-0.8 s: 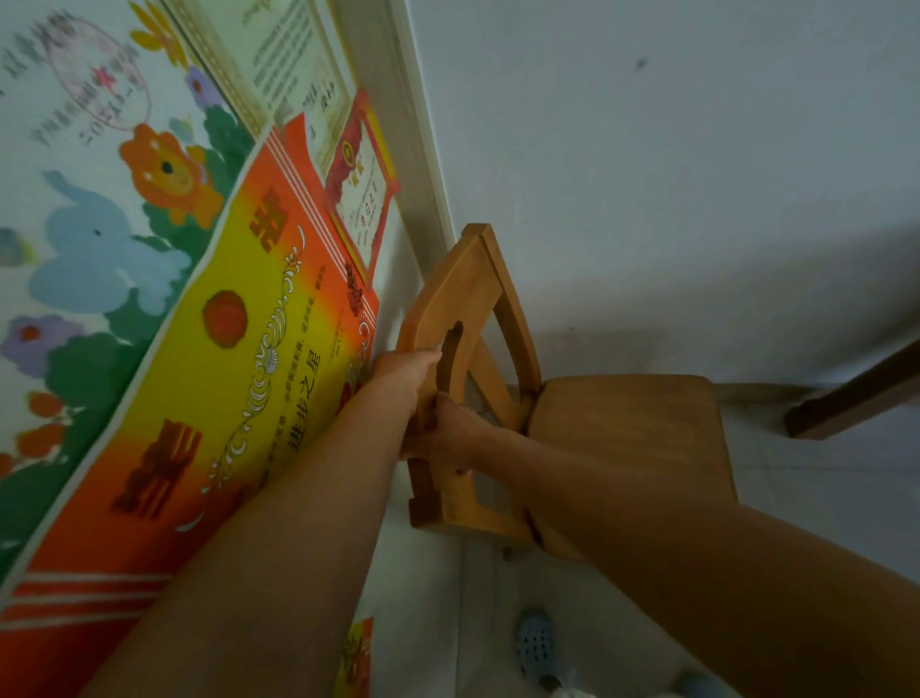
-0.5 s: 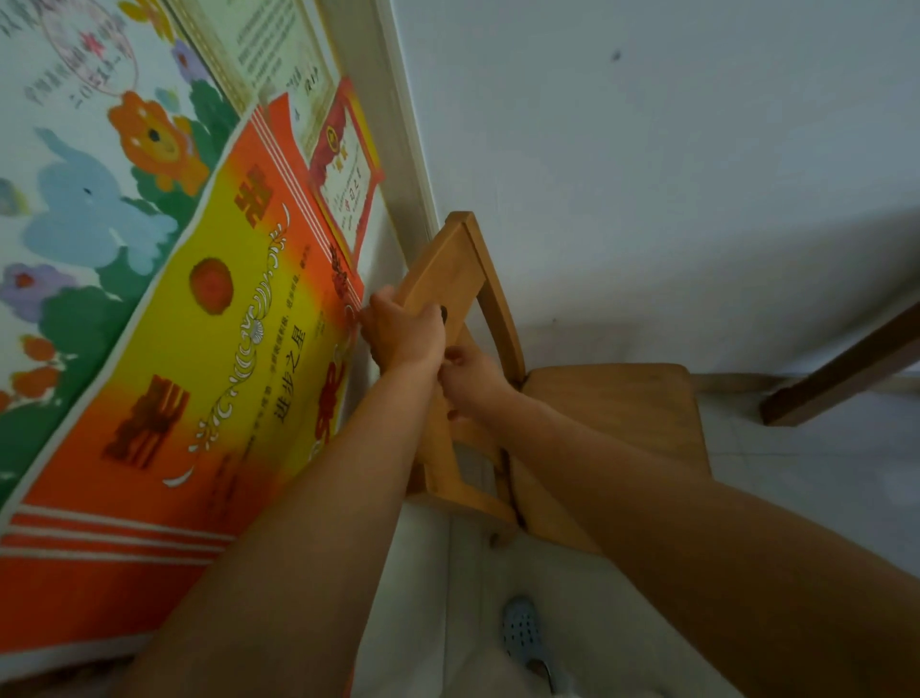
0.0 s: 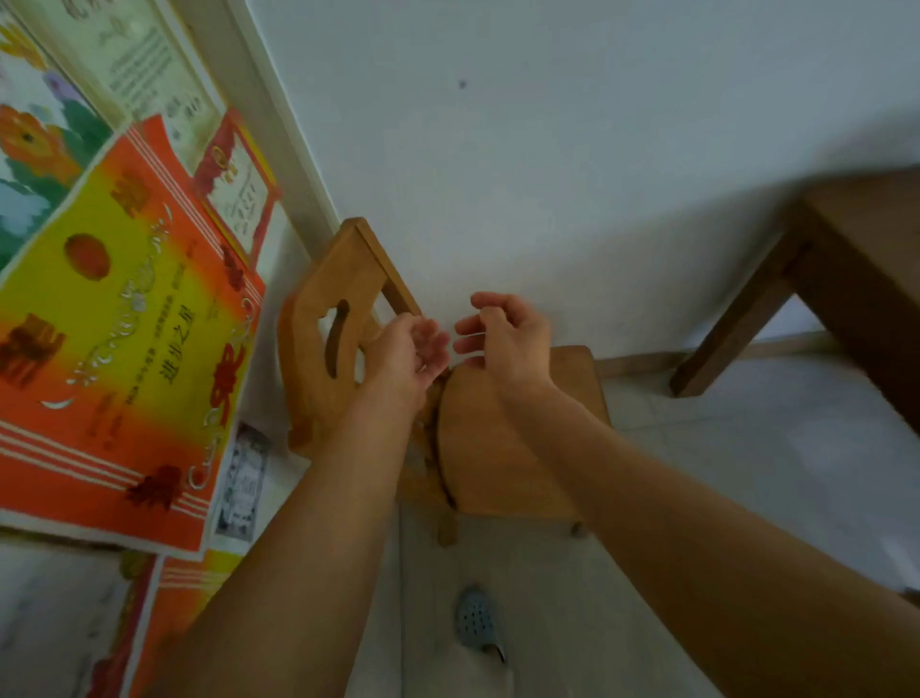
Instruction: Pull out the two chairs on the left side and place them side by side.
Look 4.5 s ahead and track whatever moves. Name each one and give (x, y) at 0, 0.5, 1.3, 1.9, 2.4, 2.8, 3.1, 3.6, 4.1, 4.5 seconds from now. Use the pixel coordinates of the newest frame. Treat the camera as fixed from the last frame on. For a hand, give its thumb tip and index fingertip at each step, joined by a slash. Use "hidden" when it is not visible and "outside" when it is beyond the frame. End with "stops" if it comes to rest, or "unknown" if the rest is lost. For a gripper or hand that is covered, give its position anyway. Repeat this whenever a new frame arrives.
left hand: (419, 323)/(434, 322) (722, 454)/(755, 472) outside outside outside outside outside outside outside outside
right hand: (494, 314)/(473, 302) (798, 488)/(770, 465) outside outside outside outside outside outside outside outside

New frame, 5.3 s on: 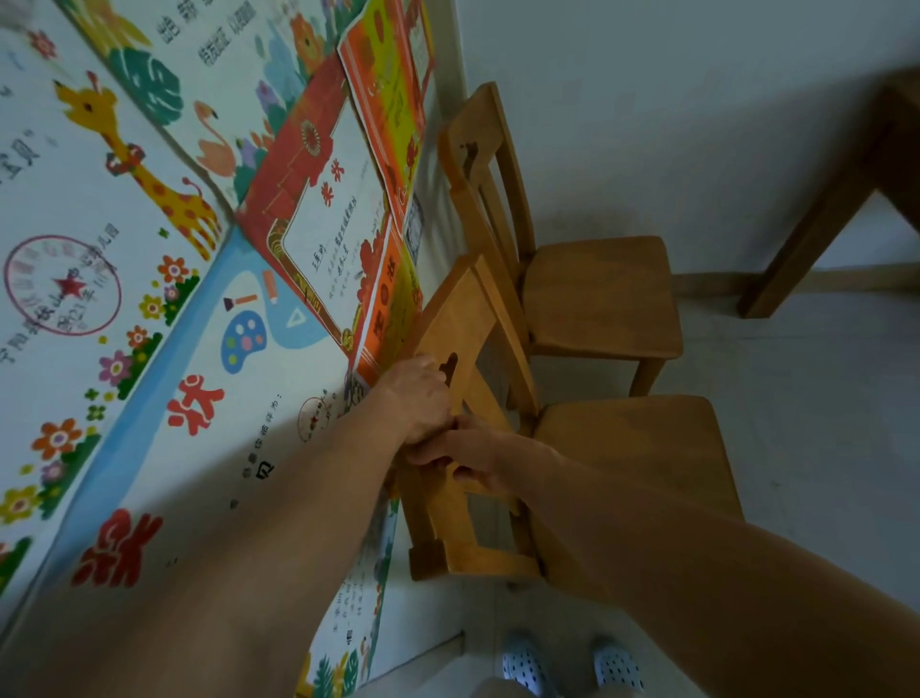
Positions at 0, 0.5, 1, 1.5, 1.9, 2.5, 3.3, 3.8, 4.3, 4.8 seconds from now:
wooden dining chair: (543, 259) (543, 259) (543, 259) (543, 259) (540, 246) (537, 247) (530, 248) stops
wooden dining chair: (543, 461) (532, 459) (513, 468) (513, 468) (513, 468) (513, 468) (513, 468) (513, 468) (505, 477) (501, 481)
left hand: (436, 424)/(423, 422) (426, 413)/(413, 406) (441, 381)/(444, 383) (486, 261)/(496, 247) (478, 220)/(487, 190) (465, 219)/(469, 211) (461, 239)/(466, 246) (471, 259)/(461, 258) (491, 292)/(471, 283) (473, 287)/(465, 283)
right hand: (411, 466)/(418, 449) (403, 457)/(401, 438) (433, 409)/(443, 403) (488, 278)/(499, 260) (497, 244)/(499, 238) (475, 253)/(476, 252) (466, 286)/(474, 277) (471, 291)/(468, 293) (483, 333)/(489, 330) (471, 332)/(482, 326)

